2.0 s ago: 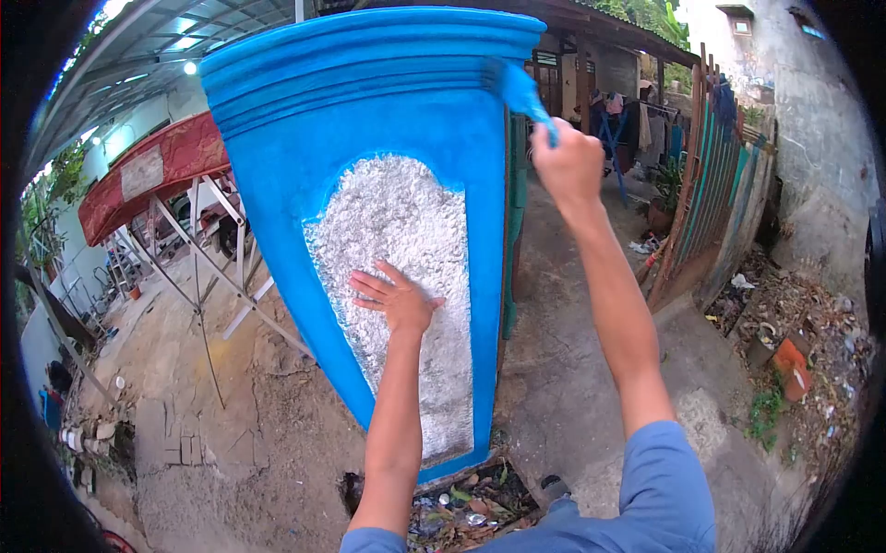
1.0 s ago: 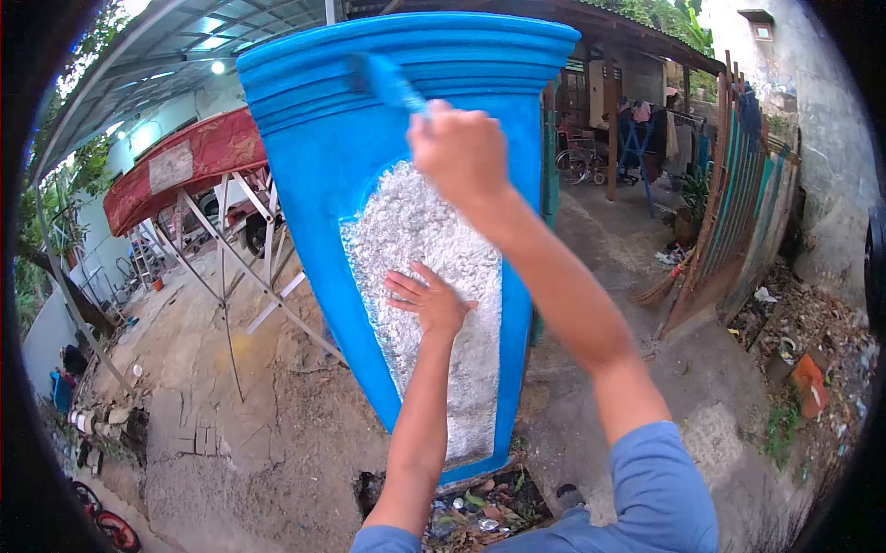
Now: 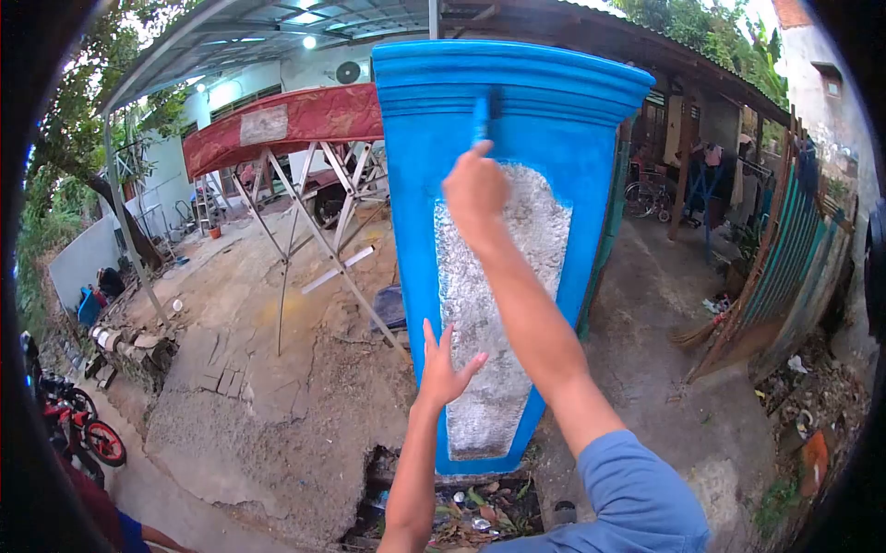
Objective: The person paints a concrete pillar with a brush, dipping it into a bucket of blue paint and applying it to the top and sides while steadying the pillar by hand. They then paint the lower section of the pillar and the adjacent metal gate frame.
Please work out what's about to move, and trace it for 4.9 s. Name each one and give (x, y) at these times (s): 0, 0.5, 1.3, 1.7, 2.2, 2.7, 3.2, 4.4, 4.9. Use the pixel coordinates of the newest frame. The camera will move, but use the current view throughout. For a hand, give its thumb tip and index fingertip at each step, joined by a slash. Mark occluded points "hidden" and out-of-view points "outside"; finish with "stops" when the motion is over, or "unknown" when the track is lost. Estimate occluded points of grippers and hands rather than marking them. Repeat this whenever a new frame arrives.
blue paintbrush: (482, 120) (488, 131) (392, 105) (458, 78) (614, 90) (396, 69) (628, 98) (630, 100) (379, 96)
left hand: (485, 360)/(451, 327) (473, 374)/(445, 347) (441, 387)/(420, 361) (460, 398)/(441, 370) (492, 400)/(477, 370) (462, 405)/(443, 377) (470, 403)/(454, 375) (450, 400)/(438, 375) (439, 408)/(424, 384)
right hand: (467, 167)/(493, 146) (498, 176)/(513, 162) (398, 154)/(420, 130) (472, 118)/(485, 114) (607, 119)/(611, 121) (418, 97)/(429, 96) (617, 128)/(624, 130) (620, 127)/(628, 132) (389, 141)/(396, 135)

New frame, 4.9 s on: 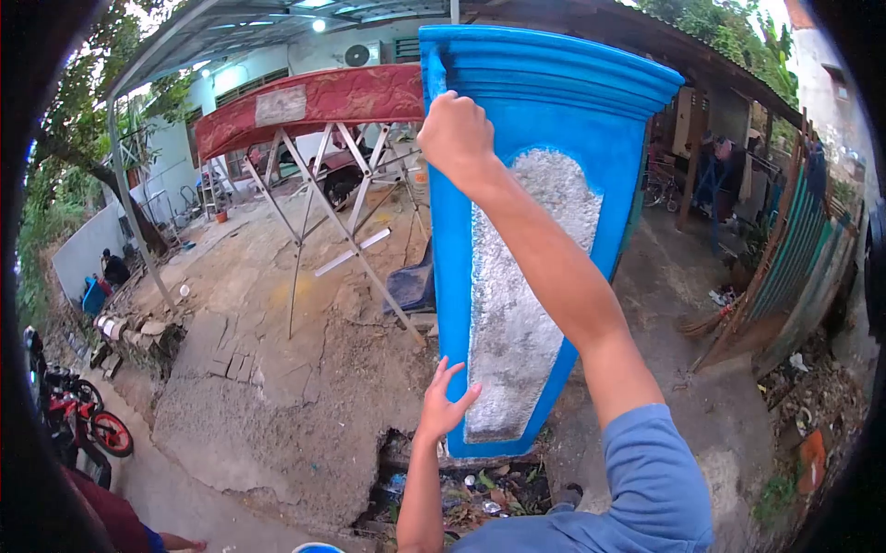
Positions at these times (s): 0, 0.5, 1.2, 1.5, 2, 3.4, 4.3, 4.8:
blue paintbrush: (436, 76) (489, 68) (411, 89) (467, 72) (666, 103) (651, 159) outside outside
left hand: (479, 388)/(462, 365) (505, 391)/(490, 370) (485, 402)/(467, 380) (492, 401)/(476, 379) (503, 398)/(487, 376) (481, 411)/(466, 390) outside outside
right hand: (445, 121)/(451, 116) (509, 100)/(510, 101) (423, 136)/(420, 126) (484, 116)/(483, 115) (683, 133)/(686, 132) (662, 192)/(664, 180) outside/(355, 550) outside

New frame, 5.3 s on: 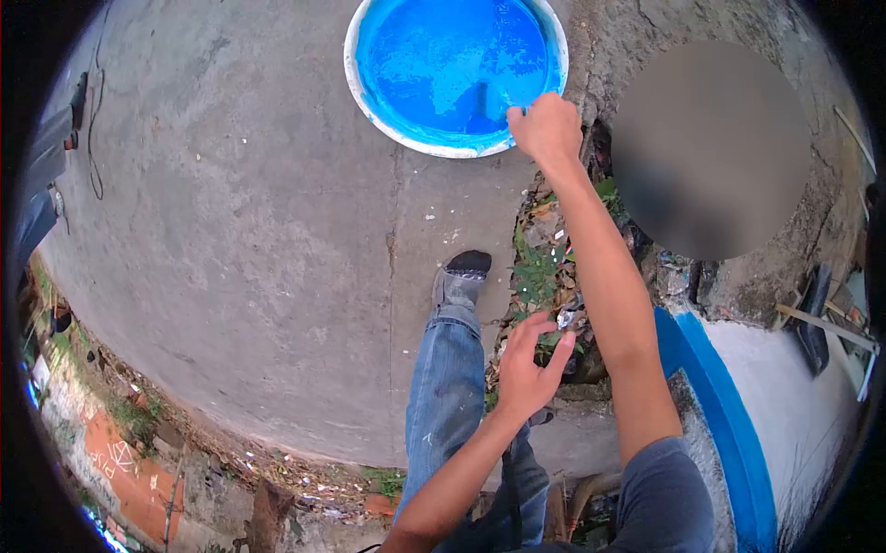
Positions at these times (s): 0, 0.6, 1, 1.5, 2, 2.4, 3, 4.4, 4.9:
blue paintbrush: (503, 104) (673, 258) outside hidden hidden hidden hidden hidden hidden
left hand: (566, 339)/(552, 325) (559, 366)/(547, 355) (671, 493)/(661, 483) outside outside outside outside outside unknown
right hand: (515, 112)/(534, 120) (676, 326)/(665, 321) outside unknown

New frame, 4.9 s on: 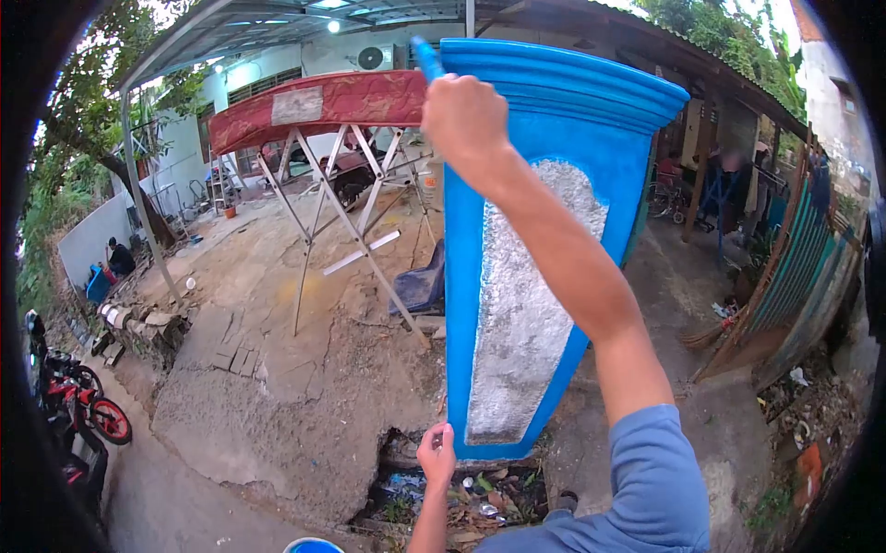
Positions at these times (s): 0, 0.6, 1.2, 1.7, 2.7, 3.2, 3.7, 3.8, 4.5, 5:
blue paintbrush: (429, 64) (488, 64) (517, 73) (428, 81) (451, 113) (560, 137) (561, 131) (628, 147) (542, 144) (672, 156)
left hand: (448, 429)/(448, 429) (455, 422)/(455, 423) (447, 424)/(447, 424) (451, 425)/(452, 425) (434, 433)/(434, 431) (446, 427)/(446, 427) (477, 425)/(477, 425) (494, 419)/(494, 418) (515, 434)/(512, 432) (522, 421)/(519, 420)
right hand: (442, 102)/(444, 106) (485, 98)/(488, 101) (520, 95)/(528, 98) (436, 120)/(442, 121) (462, 148)/(473, 141) (550, 176)/(568, 159) (570, 164)/(579, 164) (635, 175)/(641, 178) (552, 184)/(560, 162) (673, 183)/(676, 187)

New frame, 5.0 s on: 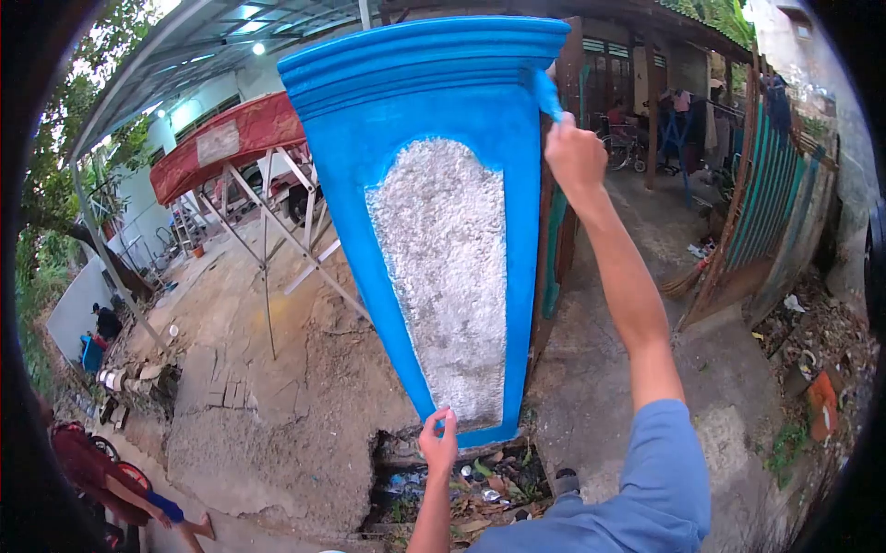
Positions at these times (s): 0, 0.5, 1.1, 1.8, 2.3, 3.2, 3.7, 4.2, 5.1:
blue paintbrush: (548, 97) (404, 107) (572, 54) (499, 57) (524, 63) (501, 93) (391, 118) (459, 101) (299, 132)
left hand: (450, 415)/(449, 413) (434, 345)/(431, 343) (434, 356)/(434, 355) (404, 376)/(406, 376) (415, 381)/(415, 380) (389, 389)/(391, 388) (369, 402)/(371, 400) (374, 400)/(375, 398) (366, 417)/(368, 414)
right hand: (555, 127)/(564, 131) (431, 141)/(439, 132) (576, 82)/(583, 88) (524, 81)/(528, 82) (521, 95)/(530, 96) (516, 126)/(526, 122) (398, 158)/(406, 138) (480, 129)/(487, 117) (327, 157)/(331, 151)

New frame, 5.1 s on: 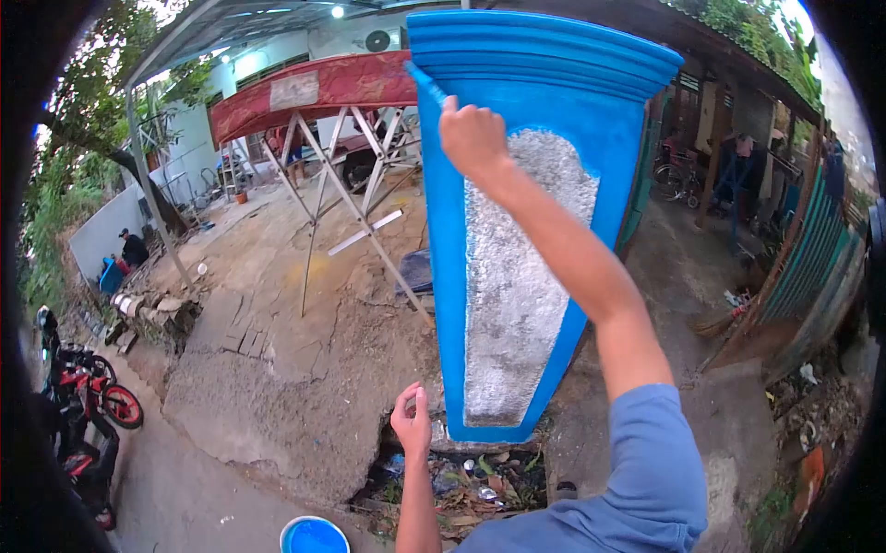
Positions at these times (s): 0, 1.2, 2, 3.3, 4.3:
blue paintbrush: (431, 88) (576, 97) (624, 88) (694, 391) (752, 355)
left hand: (420, 392)/(421, 389) (449, 385)/(447, 383) (525, 384)/(522, 382) (732, 401)/(724, 394) (767, 358)/(760, 358)
right hand: (456, 120)/(460, 116) (589, 127)/(594, 128) (636, 128)/(637, 126) (706, 403)/(707, 411) (761, 360)/(761, 366)

